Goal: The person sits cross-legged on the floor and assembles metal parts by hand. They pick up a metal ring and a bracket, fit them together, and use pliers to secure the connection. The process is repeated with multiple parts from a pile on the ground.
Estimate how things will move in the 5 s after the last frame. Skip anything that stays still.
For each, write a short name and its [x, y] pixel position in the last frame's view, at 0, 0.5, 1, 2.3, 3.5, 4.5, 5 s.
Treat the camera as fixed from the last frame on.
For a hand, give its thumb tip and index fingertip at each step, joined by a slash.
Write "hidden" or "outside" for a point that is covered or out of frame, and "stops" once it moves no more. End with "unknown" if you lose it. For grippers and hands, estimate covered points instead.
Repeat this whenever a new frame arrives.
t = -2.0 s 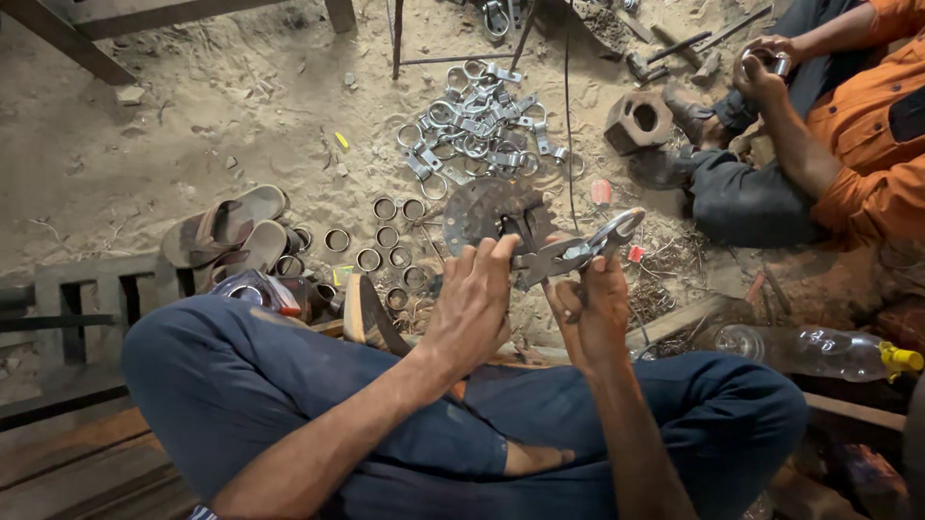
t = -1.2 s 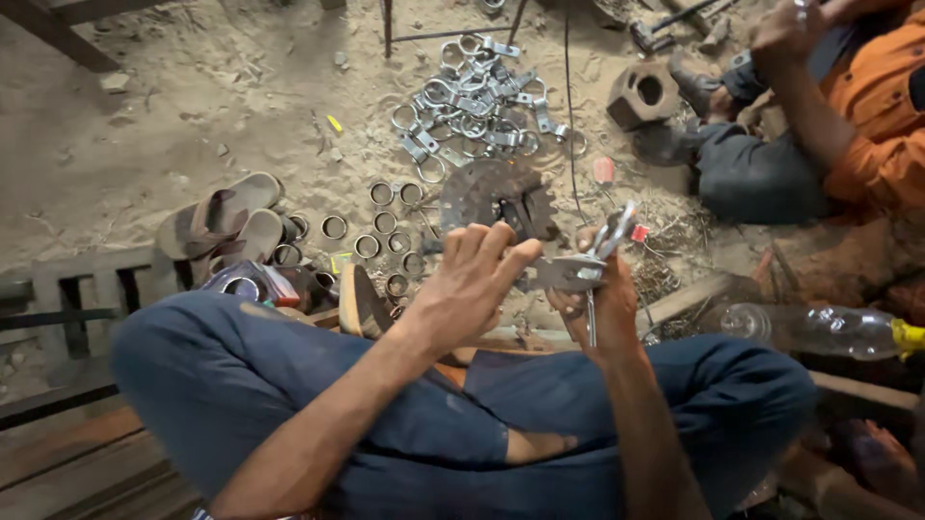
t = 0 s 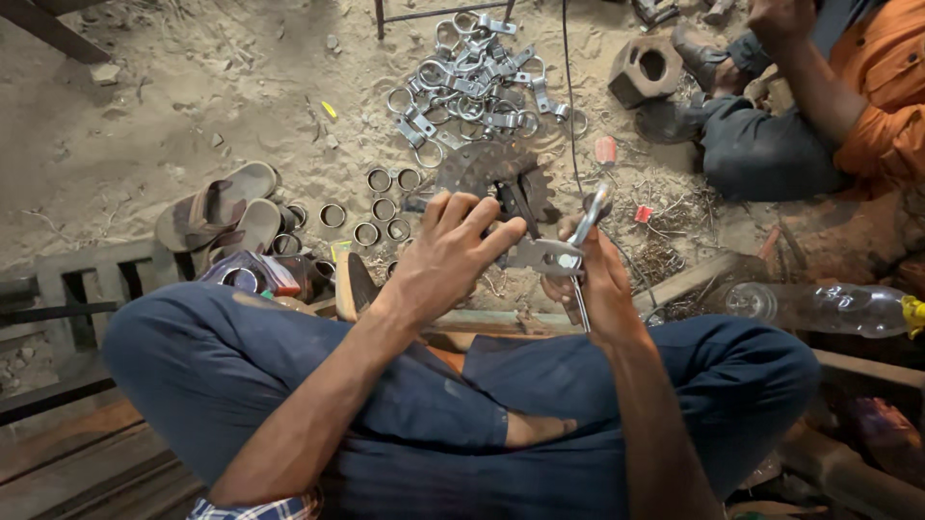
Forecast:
dark-handled pliers: [515, 251] [511, 269] [499, 251] [486, 240] [459, 245] [481, 239] [469, 207]
shiny metal ring with bolted bracket: [577, 248] [578, 261] [544, 211] [522, 206] [479, 177] [523, 192] [527, 176]
small dark spanner: [596, 220] [607, 226] [601, 228] [554, 240] [580, 237] [563, 235] [559, 236]
left hand: [485, 249]/[521, 223] [493, 257]/[507, 232] [503, 281]/[500, 233] [492, 285]/[480, 222] [478, 270]/[483, 237] [488, 277]/[484, 218] [470, 237]/[463, 183]
right hand: [596, 227]/[561, 240] [607, 240]/[570, 240] [616, 230]/[572, 215] [552, 236]/[566, 237] [578, 239]/[587, 216] [555, 236]/[563, 216] [569, 249]/[553, 225]

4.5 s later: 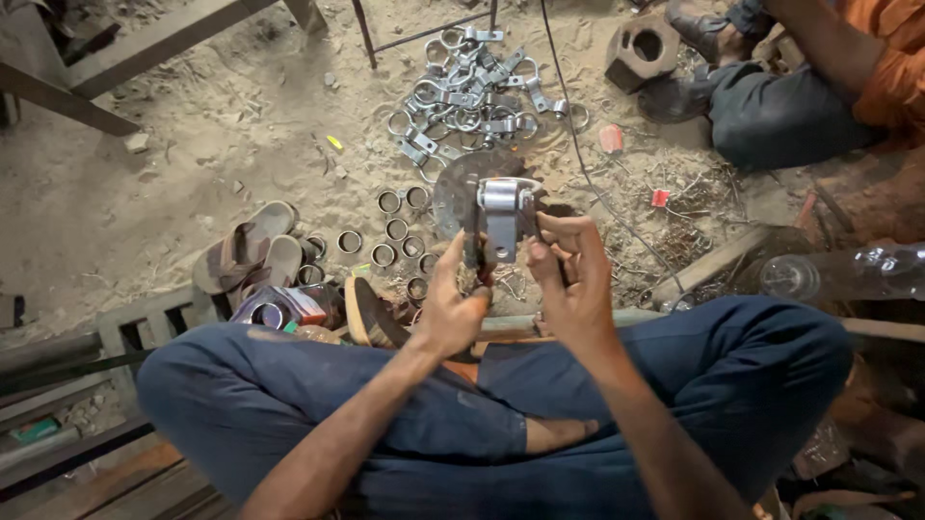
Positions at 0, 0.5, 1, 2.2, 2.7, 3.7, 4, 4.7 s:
dark-handled pliers: [471, 253] [448, 225] [444, 248] [451, 228] [450, 237] [457, 230] [491, 248] [495, 271]
shiny metal ring with bolted bracket: [502, 202] [500, 187] [457, 182] [494, 202] [487, 199] [496, 216] [530, 230] [556, 228]
small dark spanner: [542, 240] [535, 243] [554, 234] [533, 237] [541, 240] [537, 232] [568, 234] [588, 236]
left hand: [483, 289]/[472, 232] [455, 253]/[437, 203] [467, 278]/[471, 245] [472, 245]/[471, 217] [472, 241]/[461, 229] [481, 253]/[477, 249] [504, 280]/[488, 234] [499, 294]/[518, 263]
right hand: [534, 242]/[540, 221] [546, 254]/[529, 232] [556, 237]/[556, 218] [533, 229]/[532, 214] [527, 242]/[526, 237] [526, 232]/[516, 216] [563, 233]/[547, 221] [562, 238]/[557, 213]

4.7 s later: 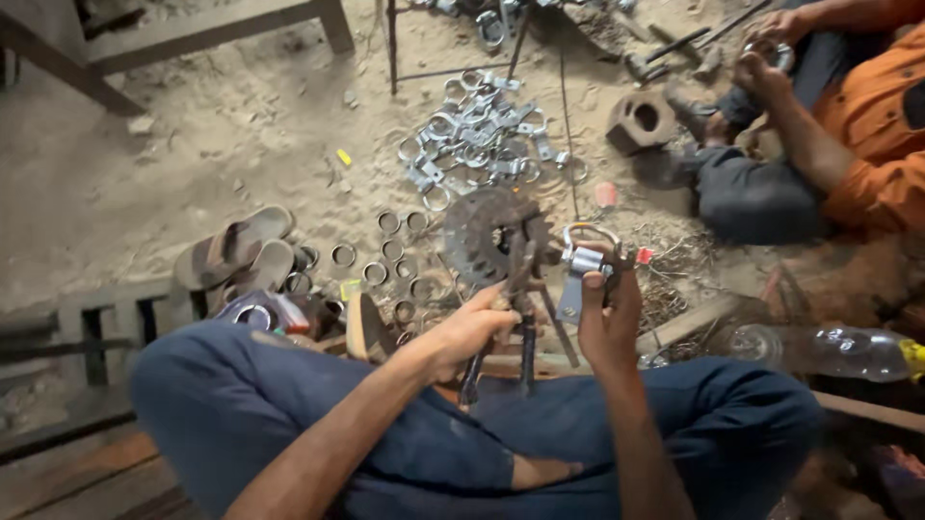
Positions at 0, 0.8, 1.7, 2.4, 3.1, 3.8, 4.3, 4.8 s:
shiny metal ring with bolted bracket: [584, 263] [560, 249] [587, 252] [606, 259] [600, 270] [574, 277] [566, 268] [548, 261]
small dark spanner: [613, 274] hidden [599, 278] [611, 282] [621, 284] [603, 288] [592, 291] [584, 286]
left hand: [517, 319]/[535, 292] [514, 334]/[543, 278] [512, 335]/[521, 275] [515, 336]/[528, 277] [493, 314]/[519, 258] [500, 319]/[514, 271] [509, 326]/[525, 288] [518, 325]/[534, 287]
right hand: [591, 273]/[583, 250] [551, 271]/[554, 241] [576, 273]/[581, 245] [597, 285]/[597, 253] [617, 293]/[601, 259] [602, 278]/[568, 263] [571, 288]/[572, 254] [564, 279]/[565, 249]

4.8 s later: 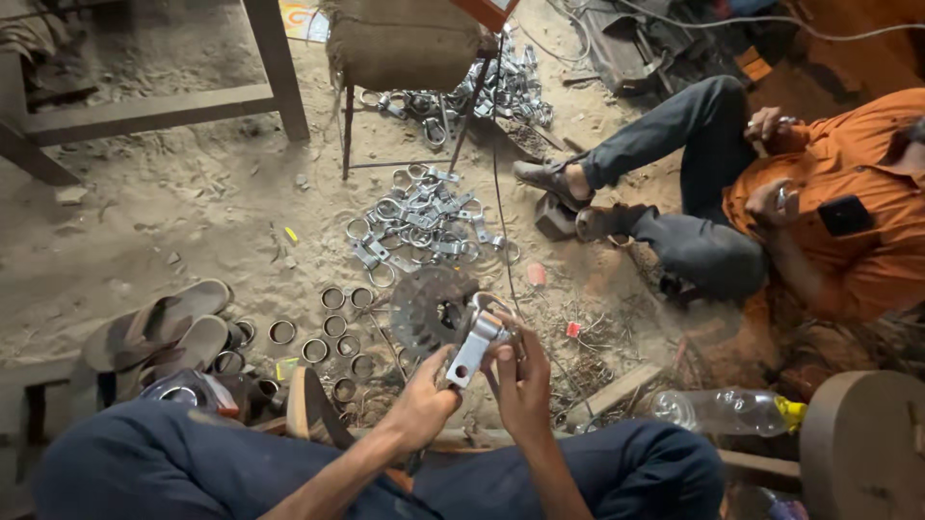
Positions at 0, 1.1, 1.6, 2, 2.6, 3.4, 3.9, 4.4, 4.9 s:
dark-handled pliers: [444, 376] [429, 386] [435, 382] [438, 383] [443, 353] [436, 350] [457, 368] [452, 371] [462, 379]
shiny metal ring with bolted bracket: [483, 329] [467, 321] [470, 313] [472, 314] [479, 313] [467, 314] [486, 333] [523, 338] [493, 332]
small dark spanner: [516, 351] [498, 335] [501, 337] [500, 334] [489, 342] hidden hidden hidden [498, 352]
left hand: [458, 392]/[472, 355] [450, 350]/[451, 351] [452, 347]/[453, 369] [452, 348]/[460, 367] [463, 360]/[461, 340] [452, 350]/[443, 324] [482, 384]/[478, 350] [457, 398]/[464, 376] [463, 409]/[476, 382]
right hand: [498, 345]/[497, 317] [509, 343]/[508, 313] [500, 347]/[506, 335] [500, 344]/[510, 333] [489, 349]/[491, 333] [496, 334]/[484, 330] [512, 333]/[502, 325] [550, 330]/[535, 325] [481, 345]/[491, 335]

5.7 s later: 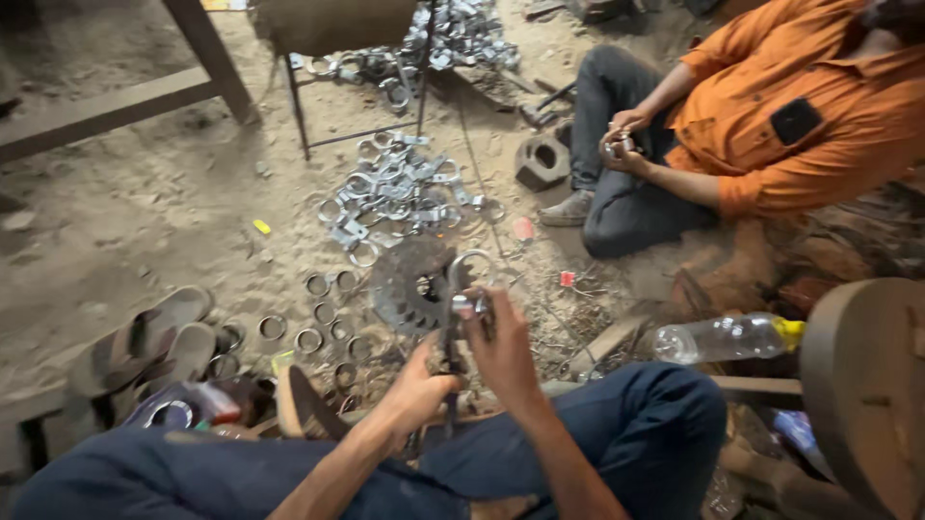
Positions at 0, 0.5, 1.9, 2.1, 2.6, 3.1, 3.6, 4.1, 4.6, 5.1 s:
dark-handled pliers: [448, 351] [456, 344] [404, 335] [392, 325] [414, 336] [421, 335] [429, 341] [445, 357] [447, 344] [445, 356]
shiny metal ring with bolted bracket: [467, 296] [477, 292] [497, 284] [489, 286] [481, 317] [488, 301] [488, 296] [475, 303] [474, 301] [465, 295]
left hand: [461, 383]/[458, 333] [446, 376]/[457, 350] [416, 356]/[419, 308] [405, 353]/[417, 304] [415, 356]/[418, 312] [429, 366]/[435, 319] [437, 363]/[440, 333] [445, 383]/[434, 323] [446, 388]/[436, 329] [448, 381]/[448, 332]
right hand: [464, 308]/[472, 293] [470, 310]/[478, 291] [503, 293]/[507, 265] [502, 294]/[492, 271] [497, 299]/[477, 309] [511, 289]/[507, 296] [509, 282]/[503, 282] [496, 286]/[476, 289] [497, 291]/[487, 292] [482, 298]/[474, 293]

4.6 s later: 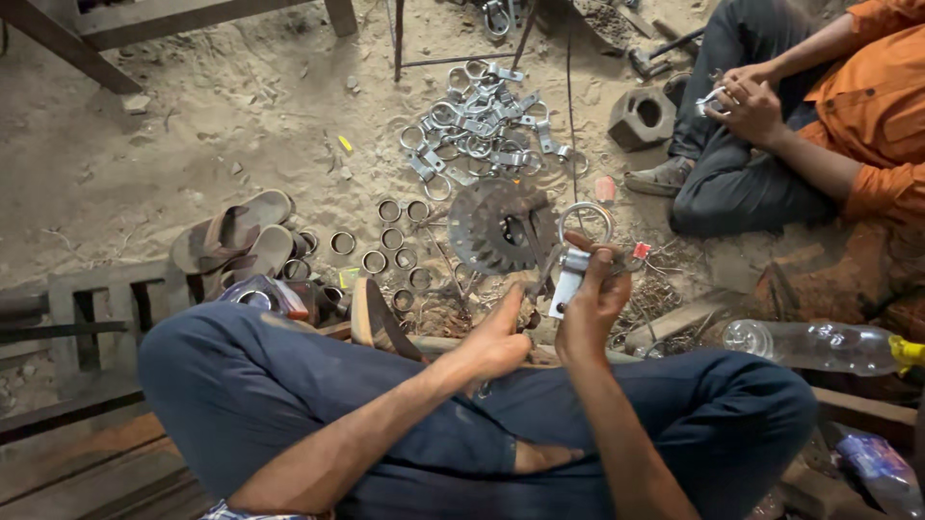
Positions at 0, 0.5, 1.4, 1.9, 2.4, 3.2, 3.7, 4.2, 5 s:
dark-handled pliers: [532, 296] [531, 308] [530, 297] [533, 296] [537, 294] [534, 291] [536, 290] [530, 290] [513, 295]
shiny metal ring with bolted bracket: [577, 259] [569, 250] [579, 253] [585, 255] [589, 259] [601, 266] [586, 257] [575, 259] [550, 237]
left hand: [523, 339]/[522, 279] [529, 333]/[537, 284] [522, 335]/[539, 278] [520, 331]/[533, 266] [518, 332]/[534, 266] [513, 319]/[538, 265] [526, 337]/[544, 276] [515, 326]/[535, 289] [538, 310]/[537, 295]
right hand: [605, 253]/[592, 252] [587, 257]/[579, 250] [577, 260]/[581, 249] [584, 265]/[585, 248] [600, 266]/[594, 254] [609, 271]/[644, 230] [595, 266]/[649, 227] [581, 265]/[639, 226] [586, 277]/[600, 254]

